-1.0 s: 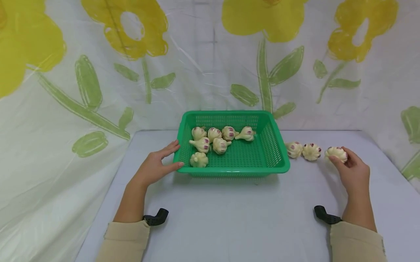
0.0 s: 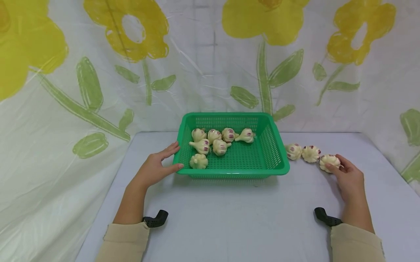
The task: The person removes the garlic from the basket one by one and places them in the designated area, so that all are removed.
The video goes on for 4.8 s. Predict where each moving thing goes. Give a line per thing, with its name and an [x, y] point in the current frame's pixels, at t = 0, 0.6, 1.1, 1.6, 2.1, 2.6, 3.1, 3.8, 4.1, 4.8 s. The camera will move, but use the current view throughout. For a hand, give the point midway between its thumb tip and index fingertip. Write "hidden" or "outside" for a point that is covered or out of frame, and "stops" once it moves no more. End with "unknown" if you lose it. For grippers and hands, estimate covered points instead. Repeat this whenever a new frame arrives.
right hand: [328, 157] [329, 158] [328, 158] [334, 156] [329, 145] [318, 145] [307, 144] [275, 134] [238, 130] [193, 136]

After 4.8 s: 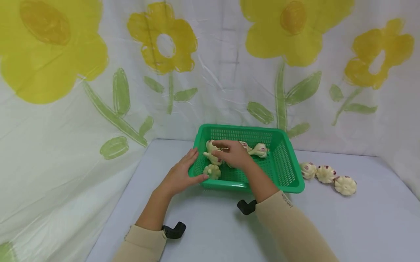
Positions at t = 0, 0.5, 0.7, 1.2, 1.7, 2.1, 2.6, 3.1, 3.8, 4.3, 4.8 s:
white garlic bulb: [212, 172] [212, 172] [212, 172] [213, 173] [211, 171] [214, 169] [213, 169] [213, 168] [213, 165] [213, 156] [214, 146]
right hand: [209, 146] [206, 161] [206, 163] [207, 168] [207, 172] [209, 167] [210, 169] [210, 169] [209, 164] [209, 154] [210, 144]

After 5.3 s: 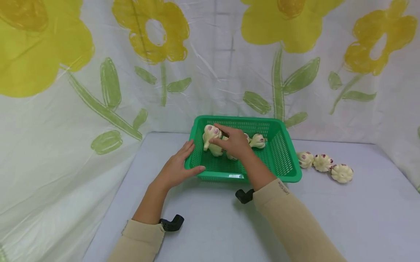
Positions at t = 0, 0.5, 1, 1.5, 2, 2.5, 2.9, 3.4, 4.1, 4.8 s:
white garlic bulb: [212, 134] [227, 131] [267, 143] [325, 144] [376, 161] [380, 178] [372, 179] [367, 178] stops
right hand: [209, 132] [225, 131] [265, 141] [323, 143] [370, 160] [374, 176] [370, 177] stops

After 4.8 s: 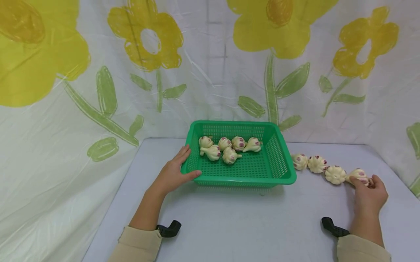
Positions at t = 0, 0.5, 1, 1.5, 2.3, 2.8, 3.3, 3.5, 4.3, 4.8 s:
right hand: [362, 175] [363, 174] [368, 163] [333, 144] [249, 117] [226, 133] [224, 145] [223, 149] [221, 153] [220, 157]

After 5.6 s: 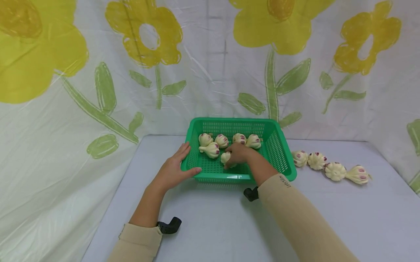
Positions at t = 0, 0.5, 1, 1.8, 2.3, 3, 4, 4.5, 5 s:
white garlic bulb: [227, 159] [223, 153] [222, 147] [221, 144] [220, 141] [238, 146] [312, 164] [305, 171] [303, 172]
right hand: [221, 159] [217, 152] [215, 146] [214, 144] [213, 139] [233, 146] [306, 161] [298, 170] [296, 171]

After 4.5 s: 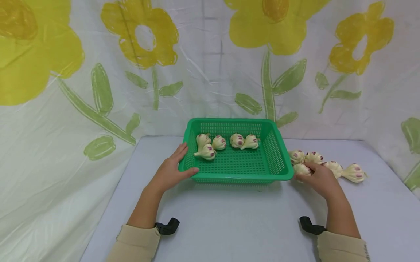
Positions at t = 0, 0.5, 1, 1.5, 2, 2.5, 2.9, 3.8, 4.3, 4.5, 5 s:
right hand: [295, 170] [293, 171] [293, 168] [296, 169] [293, 167] [294, 168] [296, 164] [251, 132] [208, 128] [200, 129] [202, 137]

